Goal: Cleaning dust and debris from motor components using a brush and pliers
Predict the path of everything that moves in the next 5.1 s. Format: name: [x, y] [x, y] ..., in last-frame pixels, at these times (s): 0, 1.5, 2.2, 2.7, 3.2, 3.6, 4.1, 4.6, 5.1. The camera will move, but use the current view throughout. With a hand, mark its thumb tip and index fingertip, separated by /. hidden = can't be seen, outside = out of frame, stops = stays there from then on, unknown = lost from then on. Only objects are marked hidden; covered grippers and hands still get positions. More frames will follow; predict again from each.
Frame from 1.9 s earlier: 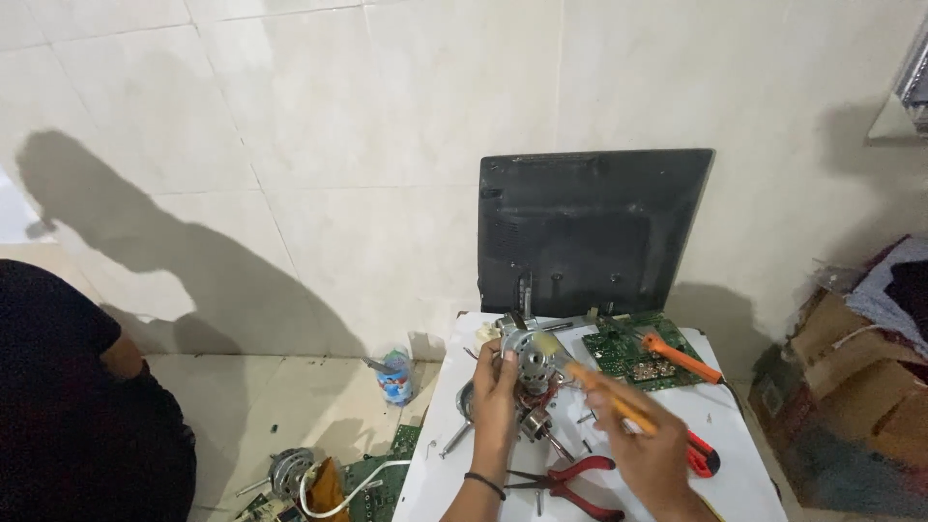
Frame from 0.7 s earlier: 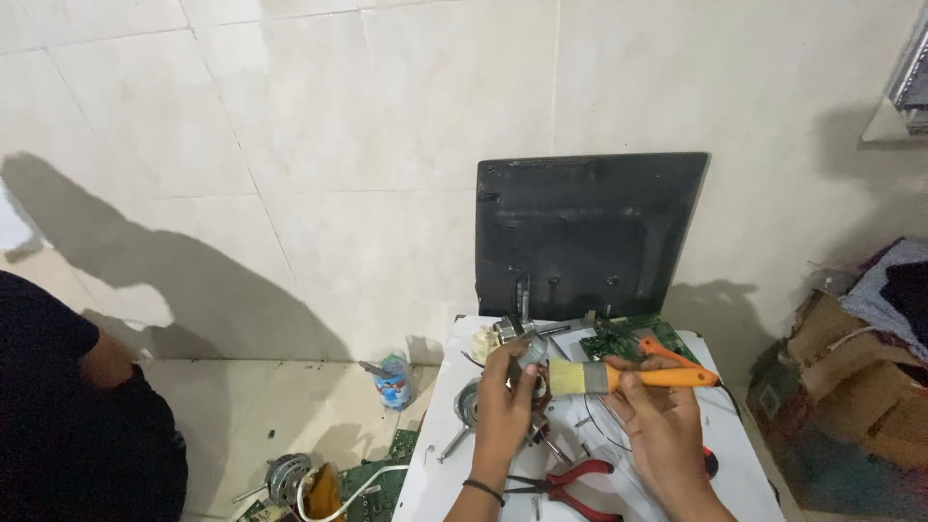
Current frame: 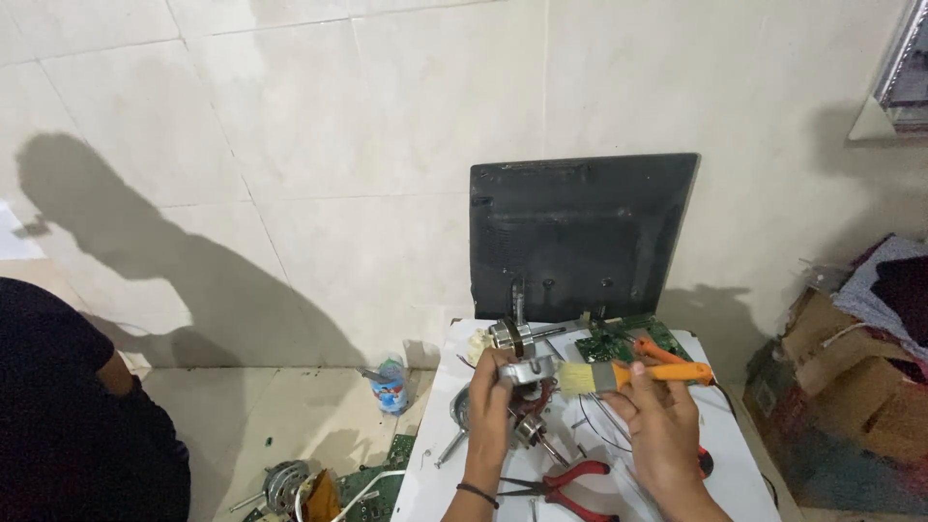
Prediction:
orange-handled paintbrush: [632, 374] [598, 395] [604, 408] [607, 408] [604, 418] [611, 405] [650, 391] [608, 406] [632, 385]
round silver motor end cap: [528, 371] [542, 398] [540, 399] [541, 402] [540, 401] [541, 400] [528, 386] [534, 390] [527, 383]
left hand: [507, 384]/[516, 372] [522, 371]/[555, 375] [512, 370]/[543, 375] [515, 371]/[542, 381] [516, 371]/[545, 379] [514, 370]/[534, 386] [496, 363]/[523, 362] [516, 367]/[547, 361] [496, 365]/[522, 357]
right hand: [642, 373]/[635, 364] [584, 404]/[581, 388] [581, 412]/[577, 387] [586, 412]/[582, 384] [575, 424]/[564, 411] [588, 408]/[585, 382] [642, 387]/[625, 373] [588, 407]/[584, 383] [640, 371]/[612, 373]

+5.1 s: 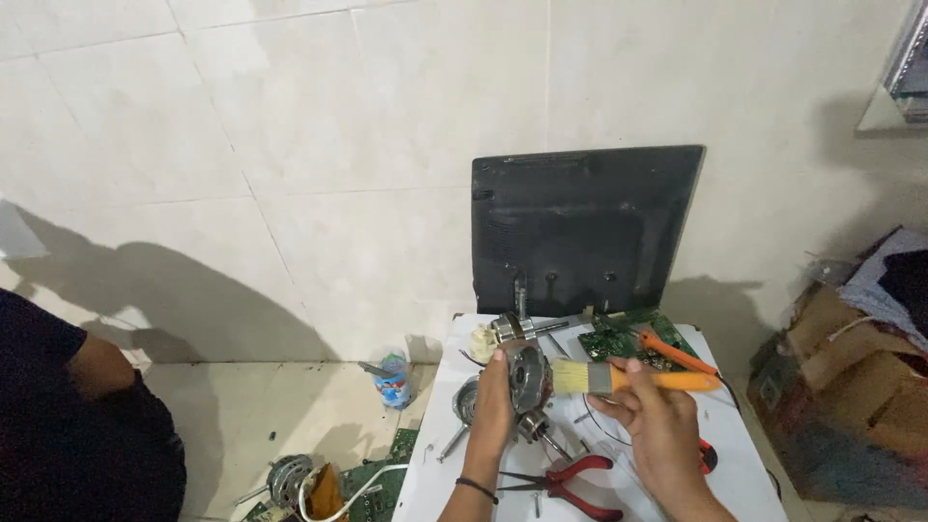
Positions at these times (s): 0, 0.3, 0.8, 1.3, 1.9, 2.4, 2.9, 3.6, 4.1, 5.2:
orange-handled paintbrush: [632, 378] [628, 379] [626, 380] [595, 398] [619, 384] [630, 376] [639, 371] [629, 377] [619, 379] [634, 371]
round silver motor end cap: [526, 377] [515, 373] [514, 366] [540, 363] [535, 358] [535, 375] [535, 365] [533, 364] [527, 377] [519, 367]
left hand: [496, 359]/[521, 351] [498, 352]/[519, 340] [516, 356]/[503, 355] [517, 360]/[529, 353] [516, 360]/[524, 354] [539, 376]/[550, 368] [522, 367]/[539, 358] [515, 357]/[527, 358] [548, 381]/[517, 373] [547, 379]/[482, 333]
right hand: [640, 364]/[612, 366] [640, 364]/[611, 368] [637, 365]/[612, 367] [577, 408]/[578, 379] [616, 378]/[600, 367] [625, 370]/[609, 367] [650, 362]/[634, 353] [645, 364]/[618, 361] [621, 371]/[601, 362] [637, 363]/[620, 364]

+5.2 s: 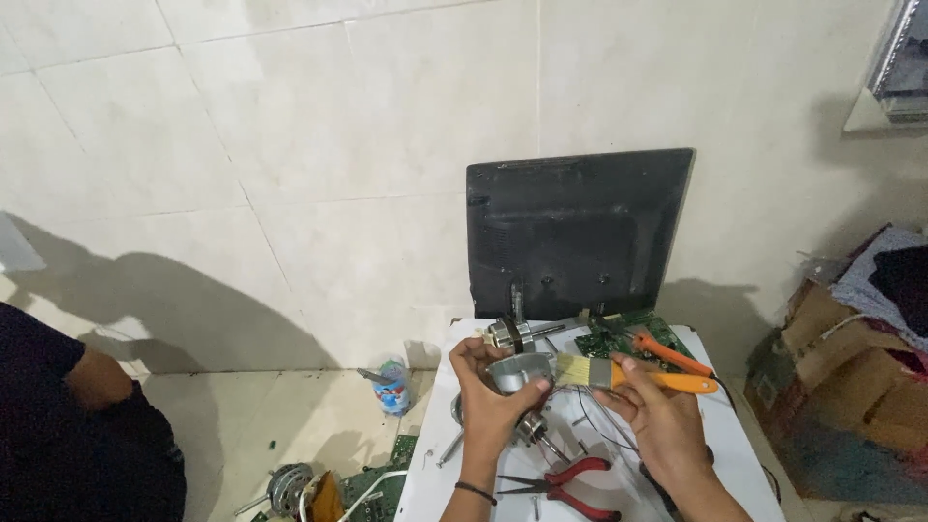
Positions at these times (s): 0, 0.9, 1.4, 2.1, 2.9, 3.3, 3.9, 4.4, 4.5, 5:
orange-handled paintbrush: [632, 376] [643, 374] [633, 382] [649, 378] [597, 406] [600, 415] [621, 402] [622, 399] [628, 397] [660, 398]
round silver motor end cap: [518, 373] [514, 376] [516, 384] [506, 379] [537, 389] [536, 392] [543, 400] [531, 395] [525, 386] [507, 365]
left hand: [546, 385]/[480, 340] [492, 371]/[504, 348] [478, 367]/[506, 361] [470, 367]/[495, 361] [508, 369]/[543, 363] [509, 368]/[545, 366] [523, 374]/[548, 373] [508, 370]/[540, 365] [501, 365]/[529, 351] [515, 366]/[497, 336]
right hand: [635, 367]/[618, 368] [655, 360]/[637, 353] [642, 368]/[621, 369] [660, 358]/[639, 367] [598, 398]/[574, 395] [589, 411]/[576, 412] [600, 400]/[596, 381] [604, 402]/[602, 383] [620, 391]/[608, 378] [644, 364]/[641, 383]

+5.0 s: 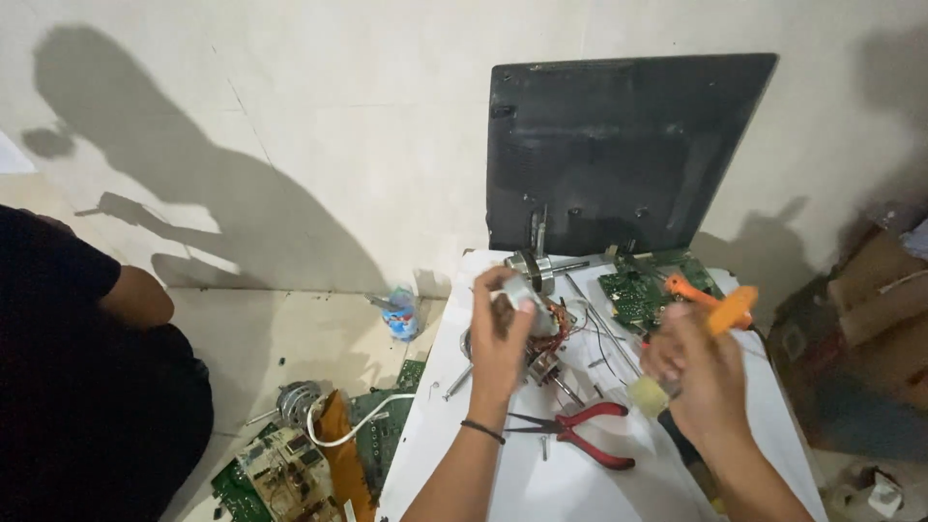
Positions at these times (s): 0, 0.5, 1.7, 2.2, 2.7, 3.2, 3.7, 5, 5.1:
orange-handled paintbrush: [693, 348] [669, 363] [670, 348] [710, 329] [640, 326] [644, 337] [624, 348] [646, 354] [670, 342]
round silver motor end cap: [525, 303] [610, 333] [615, 370] [594, 374] stops
copper-wound stator with white cable: [547, 328] hidden [550, 332] [538, 307] [534, 304] [539, 324] [543, 327] [551, 334] [554, 334]
left hand: [533, 304]/[515, 271] [577, 333]/[574, 299] [572, 357]/[549, 301] [561, 334]/[531, 274] [521, 306]/[518, 269] [516, 306]/[528, 276] [520, 306]/[539, 288] [537, 312]/[554, 298] [535, 311]/[552, 298]
right hand: [680, 311]/[673, 331] [645, 333]/[635, 328] [649, 340]/[644, 369] [726, 302]/[663, 329] [599, 328]/[585, 314] [608, 327]/[601, 293] [591, 348]/[578, 345] [598, 342]/[592, 347] [631, 341]/[619, 341]

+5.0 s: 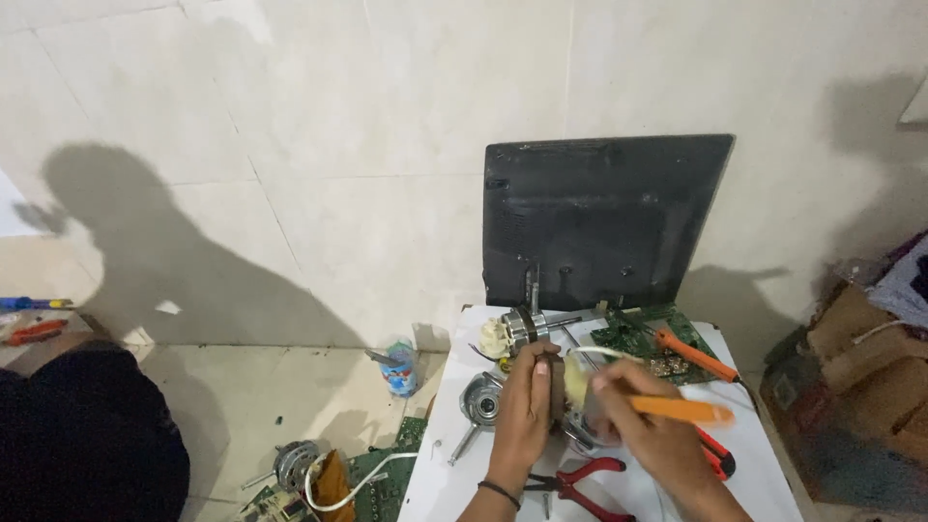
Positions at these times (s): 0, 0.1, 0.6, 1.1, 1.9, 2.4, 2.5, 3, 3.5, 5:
orange-handled paintbrush: [642, 402] [663, 390] [653, 389] [681, 391] [631, 411] [637, 408] [657, 403] [658, 394] [656, 394] [664, 386]
left hand: [541, 365]/[556, 351] [539, 364]/[553, 350] [532, 362]/[551, 349] [585, 410]/[546, 338] [568, 421]/[567, 341] [575, 413]/[560, 345] [575, 414]/[561, 344] [576, 418]/[566, 348] [577, 403]/[543, 334] [530, 361]/[543, 350]
right hand: [598, 392]/[593, 396] [628, 390]/[617, 390] [620, 368]/[603, 355] [646, 368]/[636, 349] [598, 398]/[593, 398] [609, 407]/[602, 416] [620, 383]/[607, 363] [624, 376]/[605, 365] [620, 384]/[605, 397] [631, 363]/[610, 354]

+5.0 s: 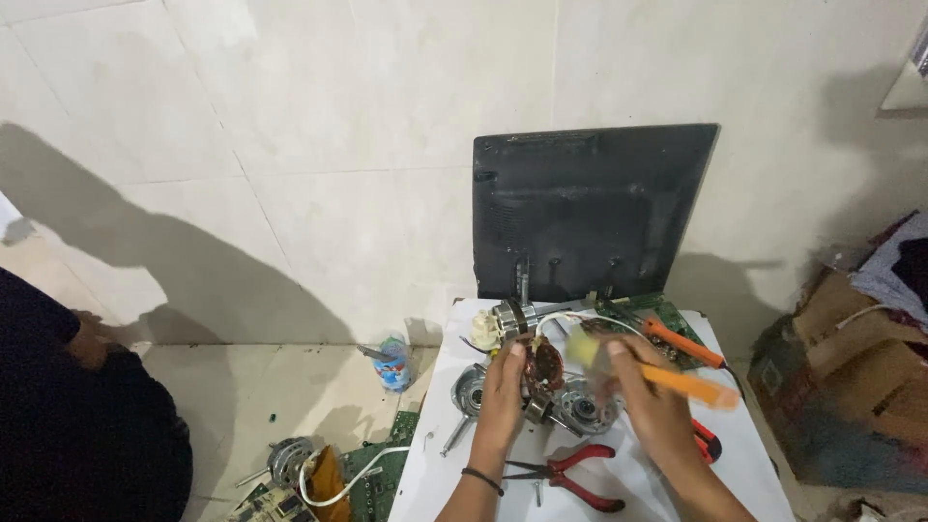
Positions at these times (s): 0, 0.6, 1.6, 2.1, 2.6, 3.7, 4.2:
orange-handled paintbrush: [647, 373] [627, 384] [623, 378] [681, 354] [715, 354] [635, 369] [618, 383]
copper-wound stator with white cable: [541, 370] [559, 386] [577, 415] [511, 367] [449, 355] [543, 371] [557, 380]
left hand: [516, 351]/[529, 340] [543, 359]/[564, 357] [573, 406]/[591, 383] [475, 352]/[501, 340] [419, 367]/[449, 335] [529, 354]/[544, 346] [545, 360]/[556, 349]
right hand: [614, 350]/[594, 343] [575, 382]/[582, 356] [588, 361]/[579, 366] [679, 321]/[642, 335] [718, 331]/[698, 314] [610, 352]/[593, 353] [575, 371]/[566, 365]

